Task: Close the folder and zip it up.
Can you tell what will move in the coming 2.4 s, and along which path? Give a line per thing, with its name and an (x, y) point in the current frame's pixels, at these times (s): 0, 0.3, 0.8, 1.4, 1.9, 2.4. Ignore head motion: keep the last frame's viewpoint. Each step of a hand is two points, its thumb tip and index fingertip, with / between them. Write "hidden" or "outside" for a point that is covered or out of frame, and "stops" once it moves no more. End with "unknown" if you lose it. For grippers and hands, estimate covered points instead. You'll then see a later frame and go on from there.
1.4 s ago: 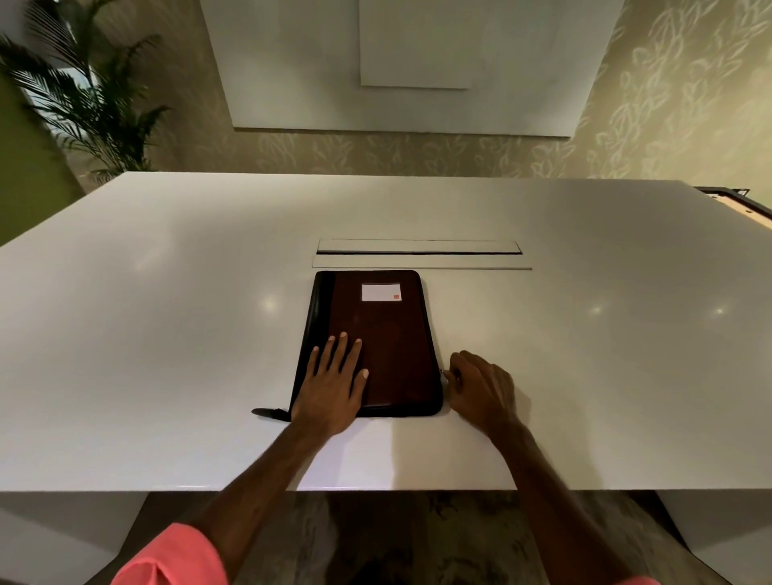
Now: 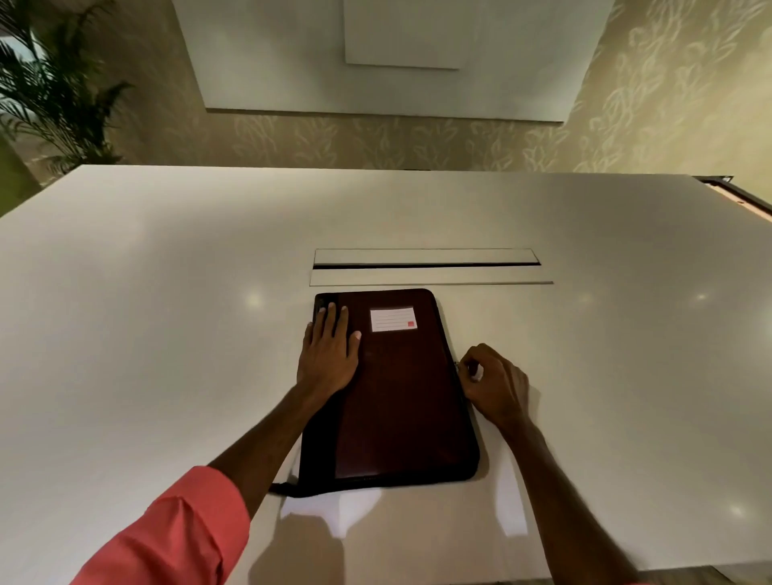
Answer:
right hand: (468, 368)/(472, 371) (460, 334)/(461, 341) (447, 296)/(446, 300) (412, 280)/(411, 283) (355, 281)/(355, 284) (325, 280)/(325, 286)

